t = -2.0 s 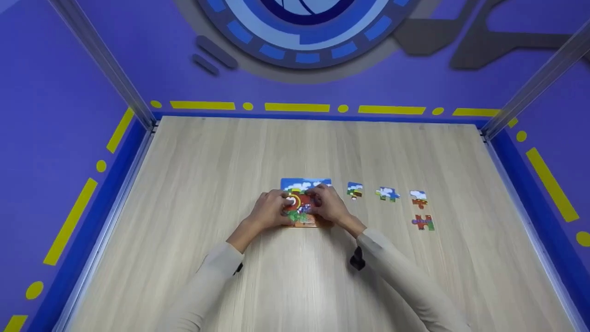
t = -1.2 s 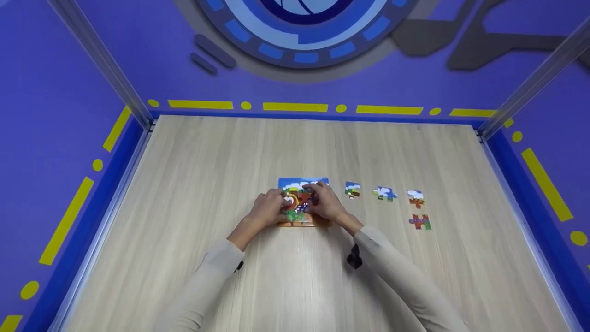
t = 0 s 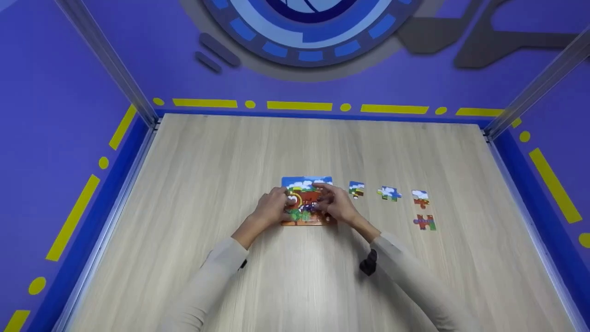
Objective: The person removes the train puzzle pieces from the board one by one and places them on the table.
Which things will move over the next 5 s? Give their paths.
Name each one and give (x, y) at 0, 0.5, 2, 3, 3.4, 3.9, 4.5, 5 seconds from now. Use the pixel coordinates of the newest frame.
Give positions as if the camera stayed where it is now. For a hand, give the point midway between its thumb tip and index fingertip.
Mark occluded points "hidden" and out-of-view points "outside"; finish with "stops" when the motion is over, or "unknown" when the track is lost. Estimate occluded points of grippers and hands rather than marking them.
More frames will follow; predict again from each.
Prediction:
red centre puzzle piece with train body: (311, 200) (339, 204) (391, 214) stops
right hand: (318, 199) (343, 203) (395, 214) (395, 218) (393, 219) (394, 212) (364, 214) (314, 205)

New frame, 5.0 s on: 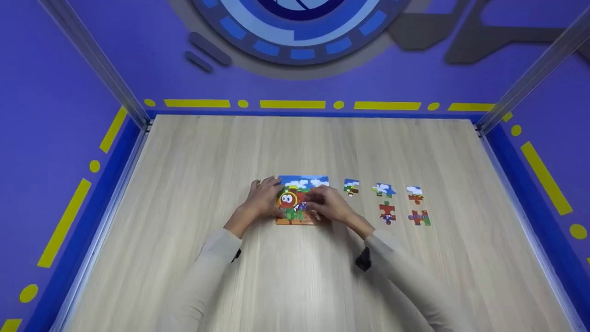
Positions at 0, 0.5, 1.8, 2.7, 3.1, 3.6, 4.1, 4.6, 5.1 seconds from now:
puzzle piece with train face: (288, 199) (287, 199) (288, 198) (304, 202) (322, 203) (344, 206) (352, 209) stops
right hand: (309, 204) (296, 202) (298, 200) (314, 202) (330, 203) (352, 205) (360, 209) (359, 208) (355, 210)

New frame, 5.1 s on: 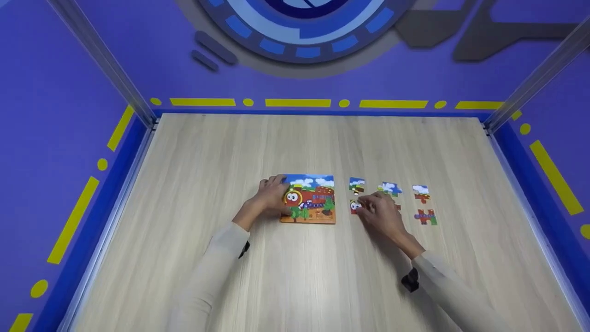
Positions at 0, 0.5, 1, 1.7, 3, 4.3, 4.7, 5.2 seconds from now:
corner puzzle piece with cactus and rock: (327, 215) (327, 214) (326, 211) (326, 211) (394, 221) (434, 241) stops
left hand: (296, 201) (309, 198) stops
right hand: (360, 208) (328, 212) (324, 210) (323, 207) (396, 220) (440, 241) stops

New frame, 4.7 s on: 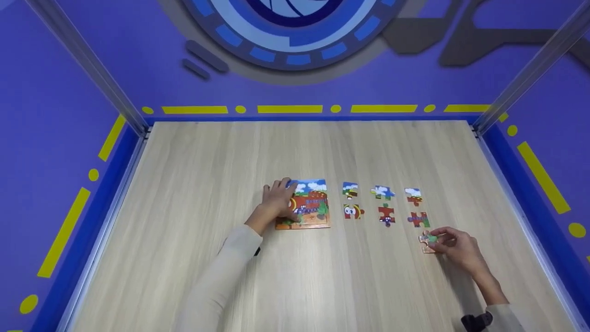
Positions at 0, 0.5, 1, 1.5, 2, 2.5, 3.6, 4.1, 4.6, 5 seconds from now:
right hand: (433, 243) (430, 243) (422, 234) (363, 225) (310, 219) stops

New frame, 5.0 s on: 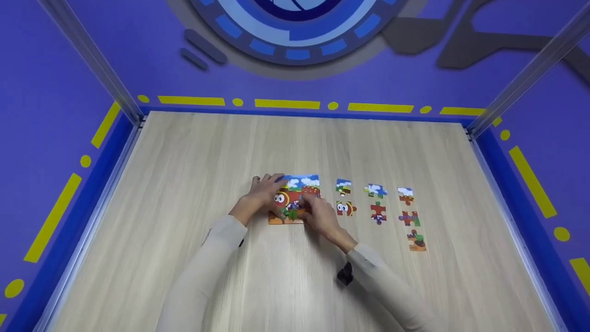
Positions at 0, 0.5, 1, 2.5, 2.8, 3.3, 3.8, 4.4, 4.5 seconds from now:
edge puzzle piece with cactus and sand: (295, 214) (298, 214) (321, 215) (378, 236) stops
right hand: (301, 212) (306, 213) (329, 214) (387, 235) (387, 237) (387, 241) (374, 228) (311, 216) (304, 213)

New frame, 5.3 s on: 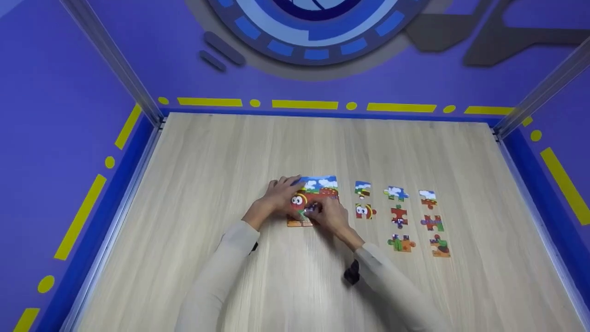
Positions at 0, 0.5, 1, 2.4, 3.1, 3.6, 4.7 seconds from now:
corner puzzle piece with cactus and red bumper: (296, 219) (297, 218) (297, 218) (299, 215) (299, 214) (321, 219) (369, 241)
right hand: (311, 213) (311, 210) (310, 212) (308, 215) (306, 216) (328, 219) (375, 242)

